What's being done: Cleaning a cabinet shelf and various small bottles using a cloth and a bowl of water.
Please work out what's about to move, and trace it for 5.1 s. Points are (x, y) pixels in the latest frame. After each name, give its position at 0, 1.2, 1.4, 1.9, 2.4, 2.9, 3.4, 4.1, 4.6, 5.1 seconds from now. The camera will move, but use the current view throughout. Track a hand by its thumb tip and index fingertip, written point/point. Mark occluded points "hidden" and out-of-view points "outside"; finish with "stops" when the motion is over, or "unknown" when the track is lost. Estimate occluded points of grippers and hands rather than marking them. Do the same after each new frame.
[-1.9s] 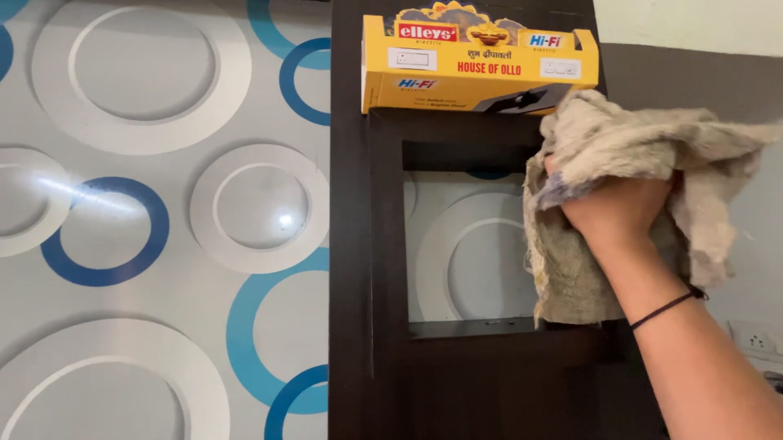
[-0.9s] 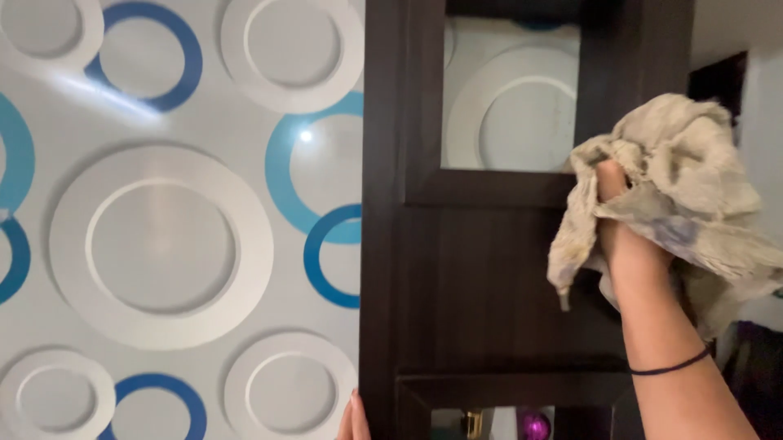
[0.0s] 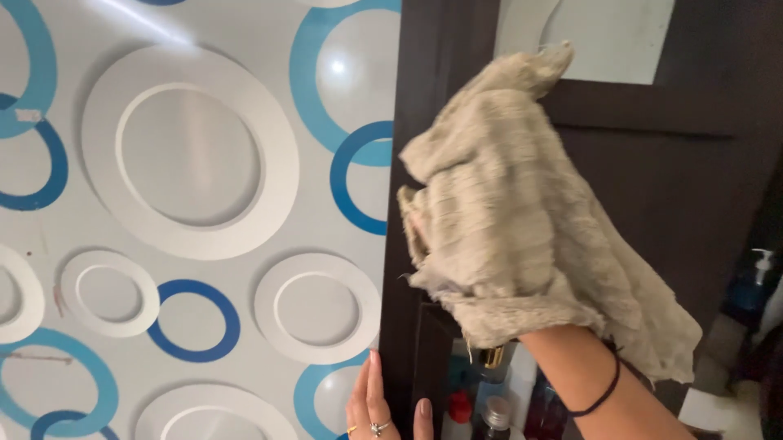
beige cleaning cloth: (520, 220) (320, 368) (292, 375) (184, 438) outside outside outside outside outside outside
left hand: (421, 398)/(369, 358) outside/(175, 421) outside/(154, 414) outside/(49, 437) outside outside outside outside outside outside
right hand: (456, 196)/(454, 170) (257, 350)/(264, 321) (199, 353)/(213, 318) (131, 407)/(152, 368) outside outside outside outside outside outside

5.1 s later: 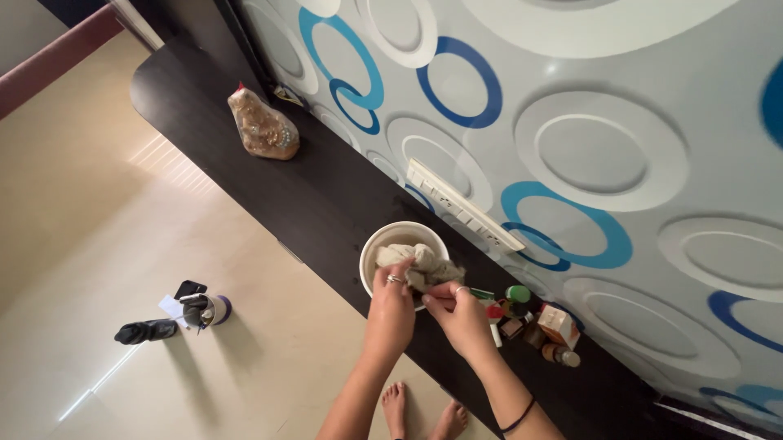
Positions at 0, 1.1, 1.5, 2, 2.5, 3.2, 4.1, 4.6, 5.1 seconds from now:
beige cleaning cloth: (417, 264) (423, 274) (421, 286) (438, 292) (467, 307) (446, 319) (437, 300) (438, 297) (423, 289)
left hand: (403, 288)/(412, 257) (425, 293)/(421, 258) (427, 308)/(404, 261) (449, 322)/(407, 255) (447, 312)/(434, 289) (440, 352)/(434, 321) (431, 260)/(435, 264) (428, 254)/(451, 268) (427, 265)/(434, 266)
right hand: (427, 297)/(430, 296) (432, 286)/(434, 294) (432, 284)/(431, 279) (453, 311)/(455, 296) (509, 320)/(501, 297) (469, 280)/(440, 286) (478, 303)/(452, 292) (472, 290)/(445, 291) (414, 322)/(446, 275)

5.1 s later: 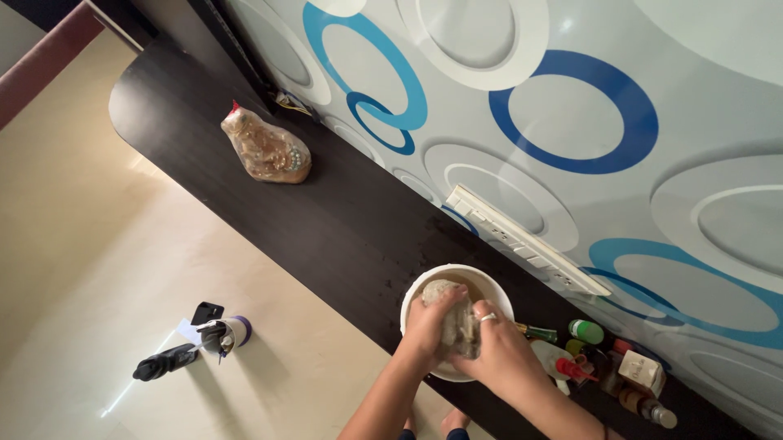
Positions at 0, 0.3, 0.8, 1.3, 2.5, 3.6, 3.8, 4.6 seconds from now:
beige cleaning cloth: (453, 318) (454, 312) (469, 334) (469, 338) (481, 333) hidden hidden hidden
left hand: (457, 290)/(463, 290) (456, 285)/(453, 285) (449, 321)/(441, 303) (473, 282)/(488, 300) (488, 317)/(481, 317) (499, 307)/(492, 296) stops
right hand: (444, 357)/(477, 298) (454, 356)/(478, 310) (515, 323)/(473, 319) (450, 348)/(471, 328) (422, 369)/(423, 359) outside/(417, 351) (421, 379)/(418, 336) (429, 389)/(418, 335)

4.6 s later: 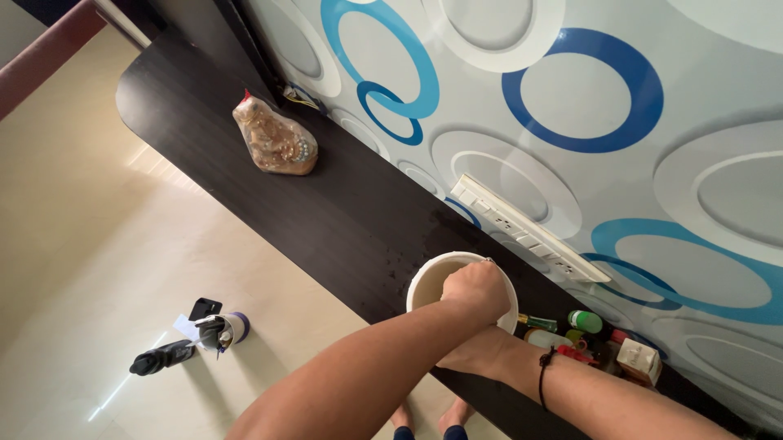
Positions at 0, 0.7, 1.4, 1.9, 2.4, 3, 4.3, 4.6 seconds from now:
beige cleaning cloth: hidden hidden (522, 312) (547, 345) (573, 407) (575, 414) (552, 374) (559, 398)
left hand: (494, 298)/(487, 288) (497, 300)/(488, 293) (475, 282)/(489, 276) (515, 354)/(516, 321) (531, 400)/(546, 394) (529, 390)/(530, 384) (563, 401)/(563, 388) (566, 417)/(572, 411)
right hand: (425, 385)/(414, 331) (426, 351)/(416, 318) (539, 329)/(562, 301) (625, 350)/(569, 328) (632, 428)/(604, 408) outside (542, 419)/(561, 393) (544, 426)/(557, 404)

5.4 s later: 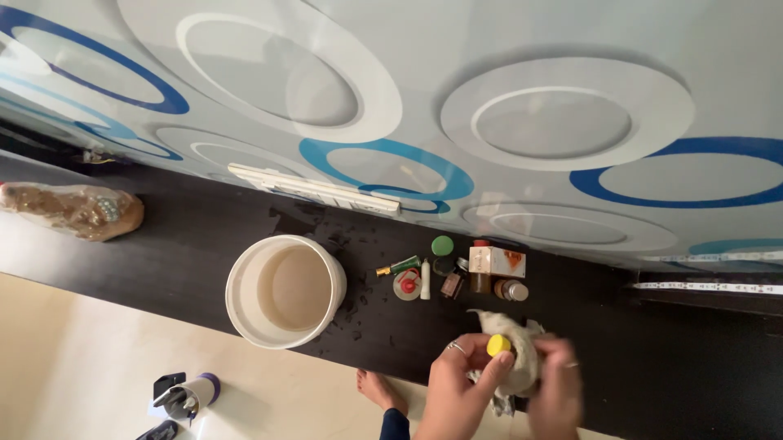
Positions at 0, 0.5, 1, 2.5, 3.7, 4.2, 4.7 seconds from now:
beige cleaning cloth: (517, 354) (518, 389) (495, 392) (514, 348) (502, 322) (495, 335) (491, 338)
small bottle with yellow cap: (498, 348) (520, 325) hidden (557, 329) stops
brown glass bottle with silver cap: (510, 290) (510, 290) (510, 290) (494, 328) (478, 348) (471, 310) (468, 312)
left hand: (504, 356)/(501, 351) (527, 336)/(508, 309) (542, 336)/(549, 321) (483, 335)/(489, 311) (470, 313)/(484, 310) (473, 312)/(470, 300) (467, 305)/(480, 292)
right hand: (548, 353)/(520, 343) (542, 363)/(508, 360) (545, 392)/(519, 374) (537, 348)/(533, 328) (498, 335)/(497, 319) (501, 323)/(500, 306) (500, 322)/(499, 306)

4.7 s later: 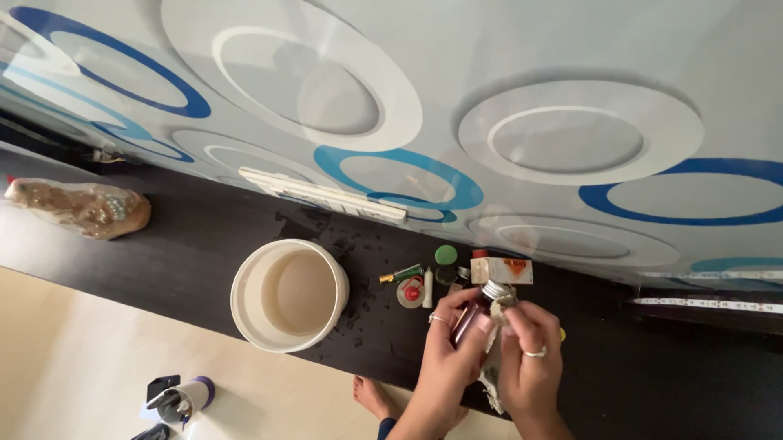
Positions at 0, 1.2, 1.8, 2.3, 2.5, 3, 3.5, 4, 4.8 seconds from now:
beige cleaning cloth: (495, 342) (488, 341) (520, 333) (490, 345) (501, 344) (506, 346) (506, 353) (523, 356) (477, 340)
brown glass bottle with silver cap: (475, 315) (464, 299) (479, 321) (480, 341) (485, 338) (470, 319) (481, 324) (504, 329) (561, 329)
left hand: (472, 308)/(485, 295) (463, 310)/(461, 293) (478, 328)/(473, 307) (494, 350)/(485, 323) (497, 356)/(478, 316) (483, 336)/(470, 299) (486, 347)/(479, 304) (516, 356)/(509, 313) (570, 347)/(566, 309)
right hand: (505, 326)/(505, 310) (491, 321)/(494, 306) (572, 327)/(569, 301) (511, 300)/(498, 315) (525, 295)/(506, 318) (534, 319)/(520, 298) (530, 328)/(517, 304) (555, 325)/(549, 313) (455, 370)/(453, 363)

